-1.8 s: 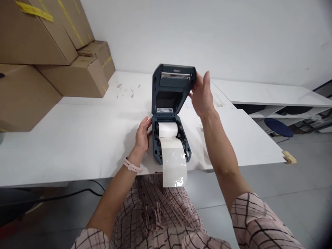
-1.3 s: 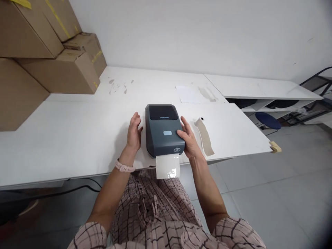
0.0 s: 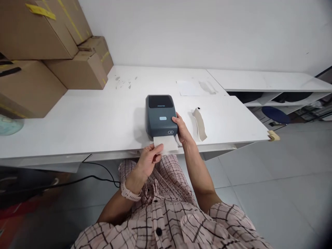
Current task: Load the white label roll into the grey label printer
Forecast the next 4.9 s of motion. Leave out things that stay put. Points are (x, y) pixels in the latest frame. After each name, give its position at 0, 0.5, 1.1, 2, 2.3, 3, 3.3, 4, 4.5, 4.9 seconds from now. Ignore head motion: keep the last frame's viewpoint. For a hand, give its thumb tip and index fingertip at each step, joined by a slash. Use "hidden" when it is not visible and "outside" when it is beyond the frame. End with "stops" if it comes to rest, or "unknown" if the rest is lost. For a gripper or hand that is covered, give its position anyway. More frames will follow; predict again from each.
grey label printer: (162, 116) (161, 116) (161, 115) (162, 106) (161, 102) (161, 99) stops
large white label roll: (159, 111) (159, 111) (159, 111) (159, 111) (159, 111) (159, 111) (158, 112) (183, 96) (181, 102) (181, 102)
thin white paper roll: (197, 111) (197, 111) (197, 111) (197, 111) (197, 111) (197, 111) (197, 111) (197, 111) (197, 111) (205, 103)
left hand: (166, 144)/(160, 152) (145, 136)/(142, 131) (149, 132)/(143, 120) (145, 108)/(142, 95) (152, 113)/(145, 100) (151, 115)/(146, 102) stops
right hand: (172, 116)/(172, 109) (163, 116)/(173, 105) (176, 114)/(175, 109) (183, 90)/(181, 79) (175, 50)/(176, 47) (155, 104)/(149, 91) (158, 119)/(147, 103) (182, 100)/(182, 89) (200, 107)/(197, 100) (202, 106)/(197, 102)

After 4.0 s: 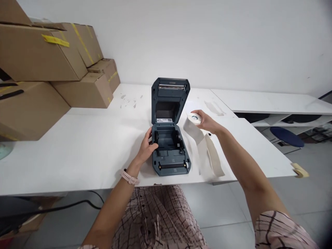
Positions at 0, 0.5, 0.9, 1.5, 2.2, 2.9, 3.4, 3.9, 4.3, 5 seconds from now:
grey label printer: (170, 127) (170, 127) (170, 127) (170, 127) (170, 127) (170, 130) (170, 147) stops
thin white paper roll: (208, 137) (208, 137) (221, 136) (167, 143) stops
left hand: (158, 144)/(153, 126) (158, 143)/(153, 126) (158, 143)/(153, 127) (159, 143)/(153, 126) (160, 140)/(151, 126) (146, 130)/(150, 126) (164, 152)/(152, 135) (157, 175)/(158, 188) (177, 175)/(175, 191) (158, 167)/(151, 150)
right hand: (192, 127)/(191, 114) (212, 135)/(207, 125) (219, 140)/(211, 133) (165, 148)/(159, 143) (174, 170)/(164, 163) (202, 84)/(183, 84) (184, 152)/(184, 139) (184, 152)/(184, 137) (184, 152)/(184, 137) (177, 149)/(185, 129)

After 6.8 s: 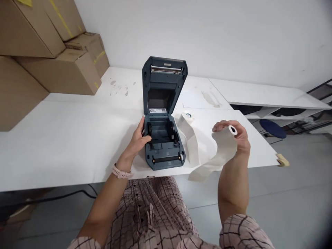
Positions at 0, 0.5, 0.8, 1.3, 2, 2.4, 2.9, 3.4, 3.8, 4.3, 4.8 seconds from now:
large white label roll: (187, 120) (187, 120) (187, 120) (192, 111) (161, 131) stops
thin white paper roll: (227, 132) (204, 131) stops
left hand: (154, 137)/(146, 115) (154, 136)/(145, 116) (152, 136)/(145, 115) (154, 136)/(146, 115) (153, 137)/(146, 116) (153, 137)/(147, 115) (154, 137)/(147, 114) (154, 136)/(148, 114) (154, 137)/(148, 114) (155, 135)/(147, 115) (141, 122)/(146, 116)
right hand: (221, 138)/(215, 124) (205, 135)/(207, 124) (201, 126)/(200, 109) (188, 112)/(185, 105) (158, 141)/(152, 127) (165, 166)/(159, 150) (165, 166)/(159, 152) (158, 171)/(156, 149) (155, 175)/(156, 149) (160, 180)/(157, 148) unknown

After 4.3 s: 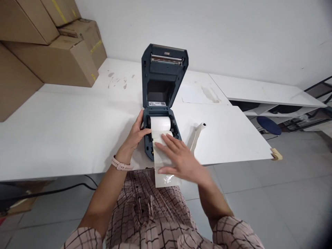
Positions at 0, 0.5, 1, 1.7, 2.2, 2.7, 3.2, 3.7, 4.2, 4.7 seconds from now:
grey label printer: (162, 108) (163, 110) (164, 131) (163, 132) (164, 132) (165, 133) (163, 131) (165, 132) (165, 114) (163, 109)
left hand: (153, 127)/(145, 108) (139, 114)/(144, 109) (147, 128)/(140, 116) (148, 155)/(141, 149) (165, 173)/(158, 185) (143, 160)/(141, 150) (155, 159)/(142, 138) (144, 158)/(141, 136) (154, 125)/(143, 103) (153, 127)/(139, 106)

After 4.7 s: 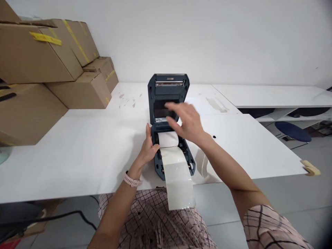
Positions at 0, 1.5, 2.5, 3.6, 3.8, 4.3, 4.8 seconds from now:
grey label printer: (170, 127) (170, 127) (170, 127) (170, 127) (170, 127) (170, 124) (174, 145)
thin white paper roll: (213, 138) (209, 137) (166, 143) stops
left hand: (161, 142)/(147, 123) (161, 143)/(150, 123) (163, 144)/(150, 123) (164, 143)/(150, 123) (153, 134)/(146, 123) (145, 129)/(147, 126) (146, 131)/(147, 127)
right hand: (168, 117)/(165, 104) (211, 137)/(207, 130) (176, 172)/(167, 160) (167, 192)/(160, 169) (178, 218)/(164, 182) (195, 63)/(175, 69) (186, 156)/(187, 141)

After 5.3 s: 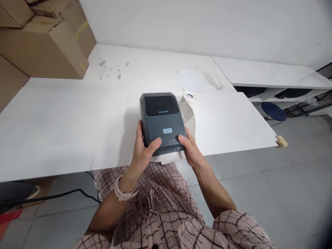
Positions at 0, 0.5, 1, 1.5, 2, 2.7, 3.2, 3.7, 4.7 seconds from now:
grey label printer: (163, 124) (163, 122) (163, 123) (163, 124) (165, 113) (160, 98) stops
thin white paper roll: (156, 119) (156, 119) (156, 119) (156, 119) (156, 119) (156, 119) (159, 123) (199, 111) (195, 113)
left hand: (160, 134)/(142, 117) (162, 160)/(166, 178) (171, 155)/(169, 171) (168, 156)/(169, 173) (136, 112)/(130, 103) (150, 122)/(143, 99) stops
right hand: (177, 133)/(176, 120) (178, 133)/(179, 119) (176, 132)/(182, 113) (169, 125)/(178, 100) (203, 111)/(198, 90) (166, 83)/(165, 66) (163, 128)/(153, 125) (198, 116)/(202, 104) unknown

